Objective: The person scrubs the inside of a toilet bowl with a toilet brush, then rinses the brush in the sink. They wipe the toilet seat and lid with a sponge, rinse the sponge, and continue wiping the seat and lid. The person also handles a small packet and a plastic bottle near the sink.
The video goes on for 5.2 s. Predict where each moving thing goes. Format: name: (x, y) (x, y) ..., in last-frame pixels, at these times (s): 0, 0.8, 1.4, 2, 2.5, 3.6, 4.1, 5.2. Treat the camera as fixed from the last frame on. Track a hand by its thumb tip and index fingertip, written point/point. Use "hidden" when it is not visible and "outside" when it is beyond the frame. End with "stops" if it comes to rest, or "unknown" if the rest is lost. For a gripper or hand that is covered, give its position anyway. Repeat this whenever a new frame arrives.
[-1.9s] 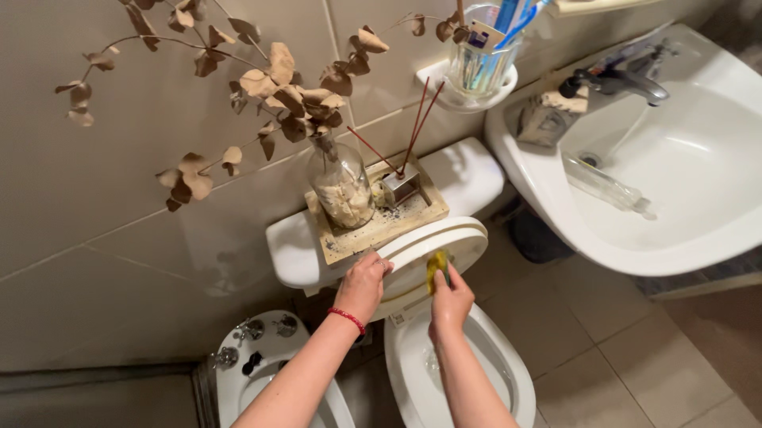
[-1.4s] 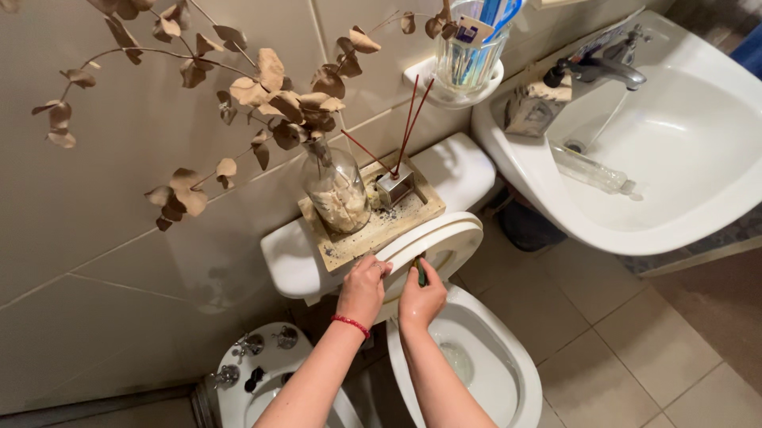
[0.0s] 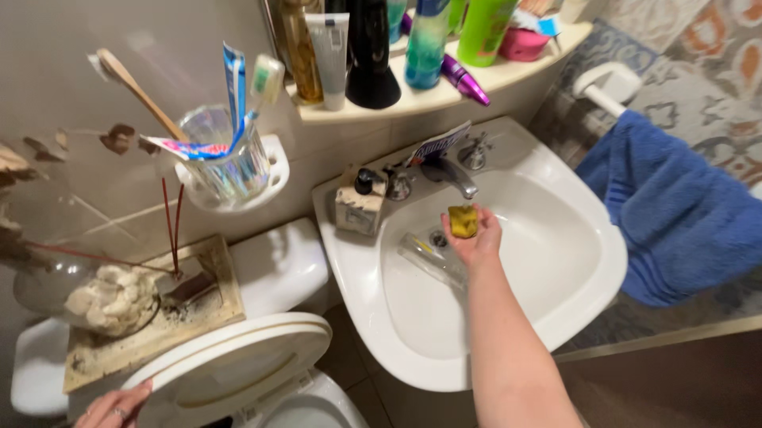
yellow sponge: (462, 221) (460, 228) (458, 227) (223, 380) hidden hidden (405, 279) (450, 219)
left hand: (140, 392)/(147, 377) (134, 404)/(150, 380) (145, 403)/(160, 377) (169, 383)/(181, 376) (160, 391)/(175, 373) (137, 406)/(169, 372) (125, 421)/(131, 396) (123, 415)/(123, 396)
right hand: (483, 213)/(473, 207) (481, 213)/(465, 215) (469, 219)/(449, 208) (223, 372)/(231, 363) (168, 391)/(175, 385) (187, 387)/(180, 389) (413, 281)/(405, 270) (450, 215)/(450, 217)

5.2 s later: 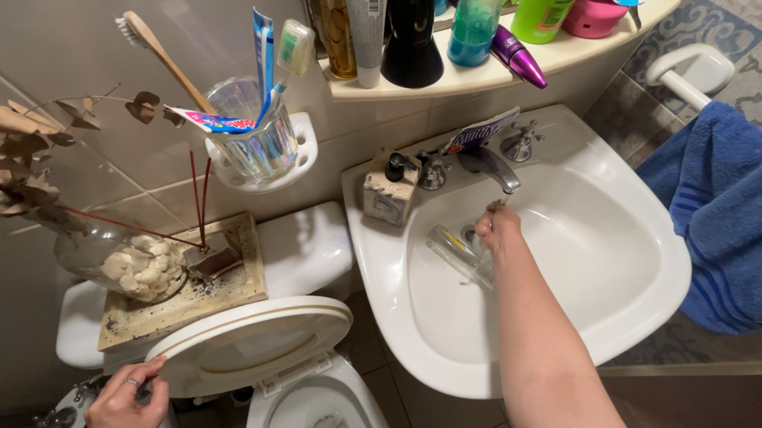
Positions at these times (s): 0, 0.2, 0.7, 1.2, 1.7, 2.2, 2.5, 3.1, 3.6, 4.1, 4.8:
yellow sponge: (493, 209) (500, 212) (499, 209) (386, 306) (329, 326) (341, 325) (328, 333) (311, 334) (461, 234) (501, 213) (494, 216)
left hand: (158, 378)/(159, 360) (157, 378)/(157, 360) (160, 376)/(162, 357) (173, 369)/(177, 358) (157, 371)/(168, 357) (158, 371)/(168, 357) (154, 373)/(165, 358) (159, 369)/(168, 355) (152, 366)/(161, 352) (152, 366)/(155, 360) (145, 372)/(148, 368)
right hand: (494, 206)/(494, 207) (504, 208)/(498, 209) (518, 207)/(501, 197) (404, 298)/(387, 286) (336, 315)/(348, 307) (343, 330)/(346, 317) (330, 332)/(340, 323) (315, 329)/(323, 322) (486, 246)/(473, 241) (516, 208)/(503, 200) (507, 206)/(498, 215)

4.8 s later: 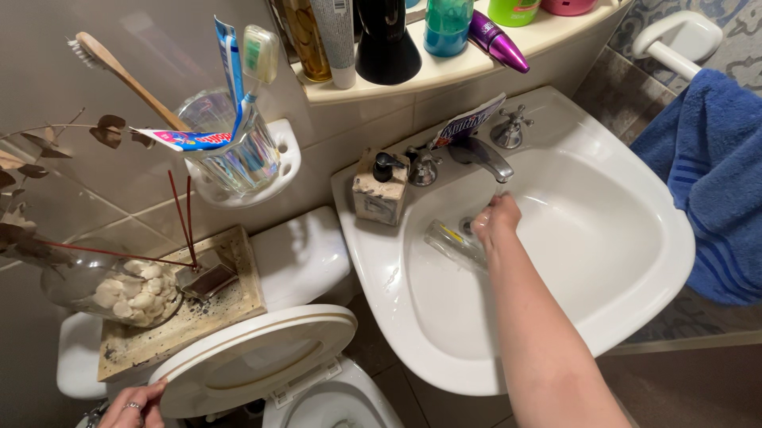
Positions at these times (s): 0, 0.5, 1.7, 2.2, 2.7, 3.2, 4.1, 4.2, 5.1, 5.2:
yellow sponge: (493, 204) (497, 195) (247, 386) (291, 366) (329, 349) (361, 334) (308, 371) (290, 379) (332, 375) (333, 371)
left hand: (155, 392)/(158, 388) (152, 401)/(160, 389) (176, 393)/(190, 377) (179, 391)/(191, 375) (165, 398)/(176, 384) (158, 395)/(169, 384) (168, 388)/(173, 382) (166, 389)/(173, 380) (152, 399)/(163, 384) (149, 399)/(160, 382)
right hand: (505, 193)/(497, 203) (515, 191)/(497, 176) (250, 378)/(246, 375) (228, 387)/(231, 376) (221, 413)/(226, 406) (364, 338)/(371, 326) (317, 356)/(314, 352) (298, 364)/(295, 365) (345, 373)/(337, 359) (356, 373)/(339, 360)

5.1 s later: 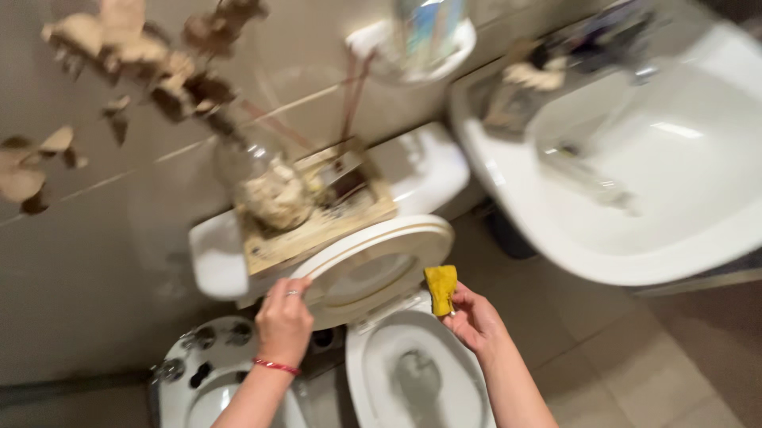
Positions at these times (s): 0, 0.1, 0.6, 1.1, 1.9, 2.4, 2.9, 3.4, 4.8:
yellow sponge: (441, 289) (472, 268) (598, 139) (593, 126) (586, 133) (596, 127) (481, 259) (421, 265) (592, 122)
left hand: (295, 294)/(306, 279) (292, 293)/(301, 278) (307, 285)/(286, 288) (294, 318)/(266, 309) (297, 314)/(267, 308) (316, 306)/(293, 306) (329, 299)/(308, 299) (336, 309)/(309, 293) (291, 330)/(267, 299)
right hand: (455, 287)/(444, 275) (499, 268)/(478, 258) (613, 127)/(594, 124) (615, 110)/(593, 106) (615, 124)/(592, 112) (621, 119)/(598, 110) (496, 239)/(471, 240) (421, 263)/(422, 258) (612, 119)/(592, 111)

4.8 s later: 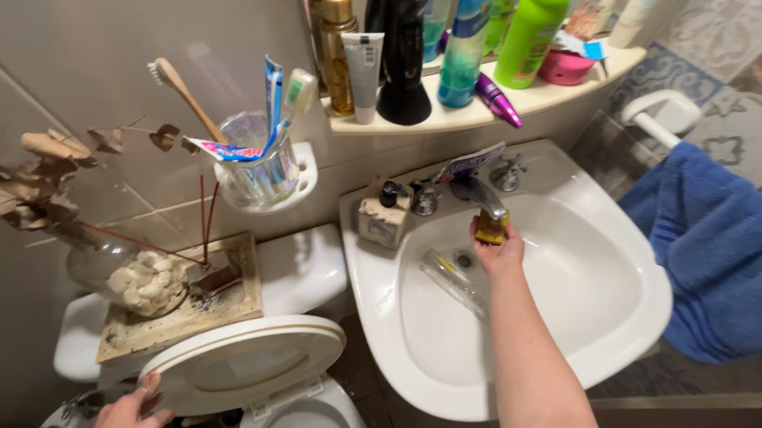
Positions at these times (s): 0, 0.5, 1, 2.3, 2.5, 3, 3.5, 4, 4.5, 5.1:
yellow sponge: (491, 227) (461, 258) (332, 408) (281, 396) outside outside (345, 357) outside outside (485, 231)
left hand: (171, 409)/(157, 372) (185, 408)/(175, 371) (168, 424)/(166, 377) (176, 420)/(172, 386) (173, 418)/(166, 388) (176, 417)/(165, 384) (184, 418)/(172, 387) (186, 407)/(174, 374) (176, 411)/(163, 366) (167, 395)/(134, 362)
right hand: (507, 227)/(492, 217) (475, 250)/(457, 244) (334, 405)/(337, 393) (286, 422)/(272, 399) outside outside (365, 374)/(346, 362) outside outside (498, 235)/(485, 229)

